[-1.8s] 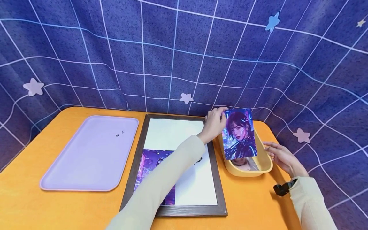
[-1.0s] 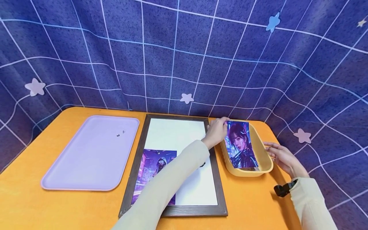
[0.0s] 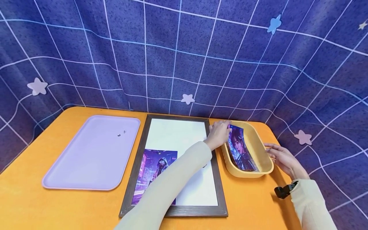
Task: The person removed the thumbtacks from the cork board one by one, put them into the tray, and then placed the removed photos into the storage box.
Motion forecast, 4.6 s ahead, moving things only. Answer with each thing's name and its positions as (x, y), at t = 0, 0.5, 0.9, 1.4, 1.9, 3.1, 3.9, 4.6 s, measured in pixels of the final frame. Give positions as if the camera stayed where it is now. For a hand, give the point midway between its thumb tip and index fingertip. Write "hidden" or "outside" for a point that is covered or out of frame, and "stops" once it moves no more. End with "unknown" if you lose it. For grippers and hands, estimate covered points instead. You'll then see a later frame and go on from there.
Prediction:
left hand: (228, 125) (227, 132) (227, 133) (219, 131) (207, 131) (177, 139) (164, 150) (157, 153)
right hand: (260, 147) (260, 147) (260, 148) (260, 148) (261, 146) (238, 136) (204, 151) (187, 161)

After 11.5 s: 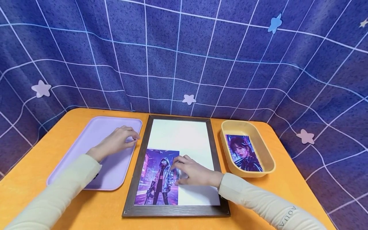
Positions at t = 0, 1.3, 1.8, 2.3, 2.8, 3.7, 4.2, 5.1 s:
small metal thumbtack: (137, 140) (122, 140) stops
left hand: (134, 141) (118, 141) (123, 137) (137, 140) (146, 148) (150, 154) stops
right hand: (169, 177) (169, 177) (169, 177) (169, 177) (169, 177) (170, 176) (173, 171) (198, 151)

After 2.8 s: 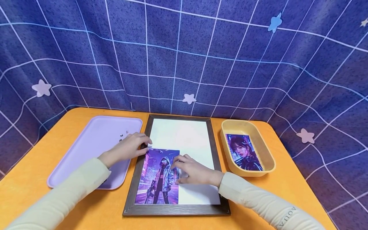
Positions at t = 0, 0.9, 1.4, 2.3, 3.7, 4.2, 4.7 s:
purple photo of a hooded figure: (159, 176) (159, 176) (159, 176) (159, 173) (161, 171) (161, 170) (163, 168)
left hand: (146, 147) (150, 153) (150, 152) (150, 150) (152, 146) (153, 143) (154, 141)
right hand: (170, 176) (170, 175) (173, 170) (198, 151) (250, 137) (259, 139) (262, 141)

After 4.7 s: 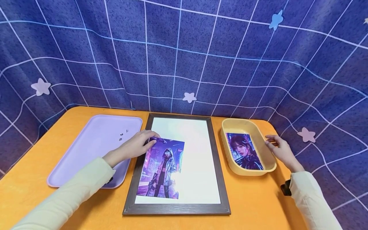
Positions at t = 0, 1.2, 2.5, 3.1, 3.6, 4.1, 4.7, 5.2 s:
purple photo of a hooded figure: (163, 167) (167, 159) (195, 141) (218, 139) (232, 136) (241, 135) (244, 133) (244, 141)
left hand: (154, 140) (162, 130) (186, 114) (205, 112) (216, 111) (224, 111) (225, 110) (227, 118)

